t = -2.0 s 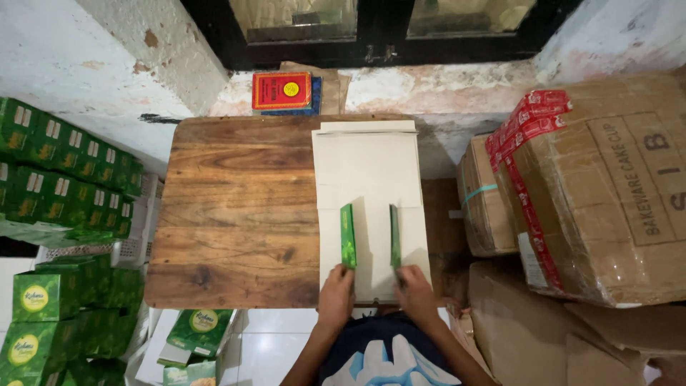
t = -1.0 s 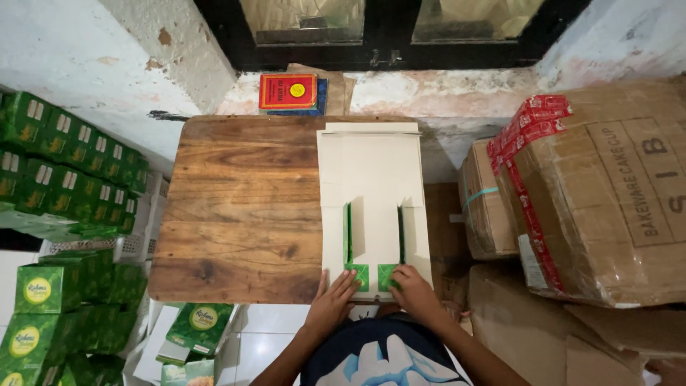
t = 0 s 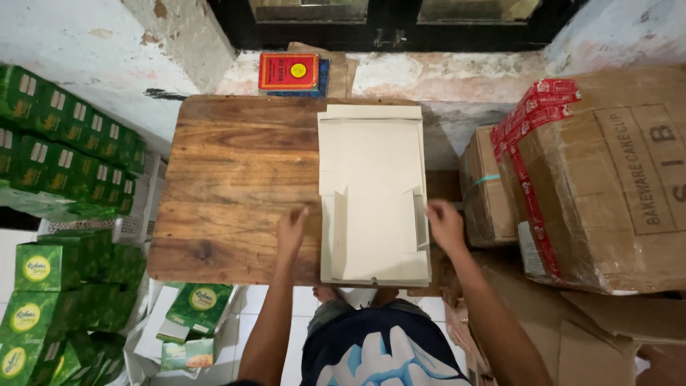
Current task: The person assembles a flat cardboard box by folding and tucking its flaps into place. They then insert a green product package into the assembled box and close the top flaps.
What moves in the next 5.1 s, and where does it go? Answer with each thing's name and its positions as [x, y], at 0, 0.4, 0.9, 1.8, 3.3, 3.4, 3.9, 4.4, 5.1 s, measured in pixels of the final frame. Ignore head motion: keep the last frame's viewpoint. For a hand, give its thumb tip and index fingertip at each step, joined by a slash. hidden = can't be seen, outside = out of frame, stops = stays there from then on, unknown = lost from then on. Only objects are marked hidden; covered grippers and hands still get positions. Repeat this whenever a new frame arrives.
left hand: [308, 210]/[305, 209] [328, 185]/[321, 182] [358, 197]/[352, 187] [353, 190]/[342, 175] [332, 202]/[330, 179] [329, 200]/[328, 179] [353, 193]/[338, 176] [353, 193]/[350, 176] [352, 191]/[351, 178]
right hand: [425, 209]/[429, 205] [413, 187]/[421, 183] [385, 193]/[386, 184] [385, 186]/[402, 173] [402, 192]/[420, 196] [404, 189]/[407, 197] [410, 192]/[416, 185] [388, 194]/[396, 179] [374, 193]/[390, 169]

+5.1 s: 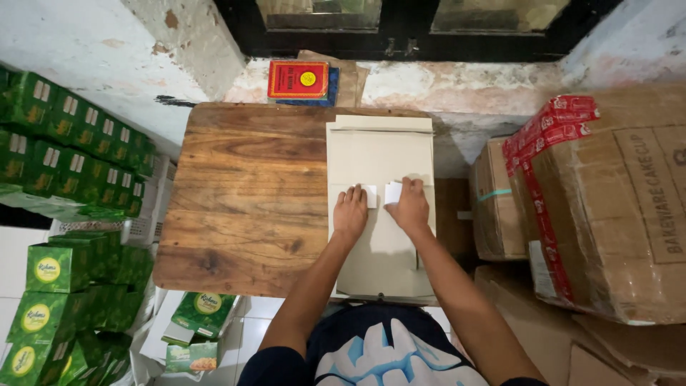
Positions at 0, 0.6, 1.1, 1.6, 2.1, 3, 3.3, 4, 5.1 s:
left hand: [363, 205]/[363, 190] [363, 206]/[362, 191] [362, 204]/[362, 190] [366, 208]/[363, 192] [382, 205]/[365, 187] [339, 192]/[338, 192] [346, 196]/[340, 191] [372, 212]/[359, 201] [342, 184]/[333, 184]
right hand: [386, 208]/[404, 183] [385, 208]/[396, 186] [389, 213]/[393, 197] [388, 214]/[390, 196] [387, 207]/[405, 195] [422, 199]/[432, 193] [417, 199]/[425, 192] [387, 219]/[393, 212] [418, 194]/[432, 187]

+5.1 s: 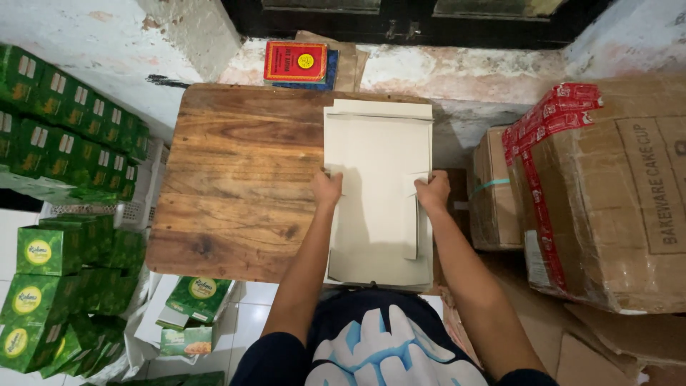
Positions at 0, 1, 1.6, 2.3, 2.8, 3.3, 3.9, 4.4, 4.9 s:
left hand: [341, 171]/[331, 170] [366, 149]/[344, 135] [346, 152]/[328, 136] [343, 151]/[333, 112] [341, 155]/[335, 114] [346, 153]/[350, 115] [368, 156]/[367, 142] [354, 161]/[366, 146] [358, 171]/[366, 145]
right hand: [418, 182]/[431, 175] [416, 150]/[423, 149] [422, 153]/[425, 146] [426, 137]/[436, 137] [426, 141]/[427, 124] [410, 147]/[423, 140] [400, 166]/[390, 154] [400, 167]/[393, 147] [398, 168]/[392, 148]

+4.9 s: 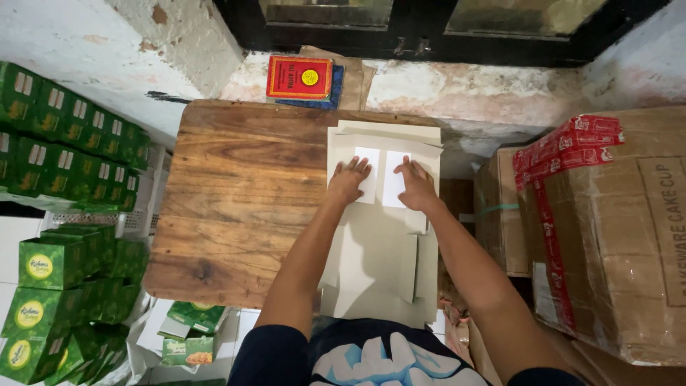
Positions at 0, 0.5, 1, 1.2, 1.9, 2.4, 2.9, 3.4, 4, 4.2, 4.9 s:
flat cardboard box blank with green printed side: [381, 220] [380, 219] [382, 227] [383, 232] [381, 236] [383, 238] [385, 235] [382, 235] [381, 230] stops
left hand: [360, 195]/[370, 167] [372, 182]/[371, 164] [344, 159]/[324, 147] [350, 163]/[336, 139] [341, 150]/[336, 153] [350, 153]/[342, 149] [371, 158]/[367, 147] [380, 165]/[370, 153] [373, 163]/[367, 144] [358, 160]/[349, 147] [358, 190]/[352, 183]
right hand: [401, 195]/[396, 175] [398, 184]/[401, 170] [418, 168]/[434, 161] [420, 171]/[453, 156] [431, 160]/[438, 164] [428, 161]/[441, 156] [418, 165]/[428, 150] [405, 177]/[398, 159] [423, 167]/[422, 157] [429, 176]/[433, 169] [415, 190]/[422, 184]

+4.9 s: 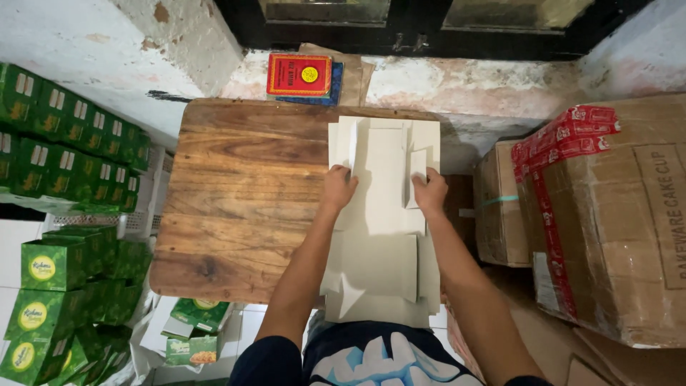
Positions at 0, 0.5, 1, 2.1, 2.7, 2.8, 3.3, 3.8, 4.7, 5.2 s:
flat cardboard box blank with green printed side: [377, 220] [378, 221] [376, 222] [378, 222] [380, 225] [379, 227] [393, 221] [391, 213] [387, 204] [392, 204]
left hand: [357, 179]/[351, 172] [359, 182]/[353, 174] [365, 186]/[353, 177] [340, 185]/[335, 182] [349, 217]/[332, 203] [347, 234]/[324, 218] [367, 269]/[344, 231] [368, 310]/[370, 267] [357, 301]/[332, 244] [377, 320]/[386, 307]
right hand: [413, 176]/[420, 171] [404, 188]/[408, 168] [367, 214]/[385, 186] [386, 201]/[413, 176] [420, 222]/[436, 212] [419, 249]/[434, 237] [427, 258]/[431, 244] [406, 304]/[404, 271] [398, 285]/[399, 272] [407, 276]/[410, 274]

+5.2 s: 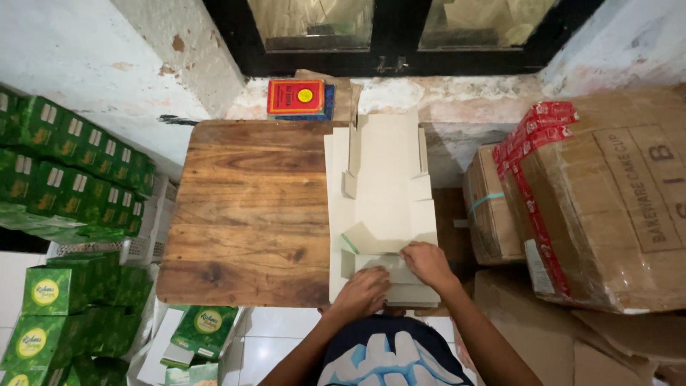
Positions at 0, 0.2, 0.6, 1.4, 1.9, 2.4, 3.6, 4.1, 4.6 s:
flat cardboard box blank with green printed side: [386, 193] [387, 187] [402, 154] [383, 190] [381, 195] [377, 197] stops
left hand: [381, 297]/[388, 284] [395, 280]/[391, 249] [396, 260]/[388, 219] [384, 235]/[378, 211] [371, 223]/[368, 214] [333, 227]/[362, 232] [356, 256]/[351, 258] [369, 265]/[365, 266] [366, 271]/[358, 269]
right hand: [405, 256]/[408, 256] [408, 248]/[406, 248] [461, 211]/[453, 199] [415, 250]/[401, 243] [429, 252]/[416, 242] [423, 265]/[413, 248] [380, 267]/[385, 260] [368, 258]/[371, 259] [371, 266]/[377, 264]

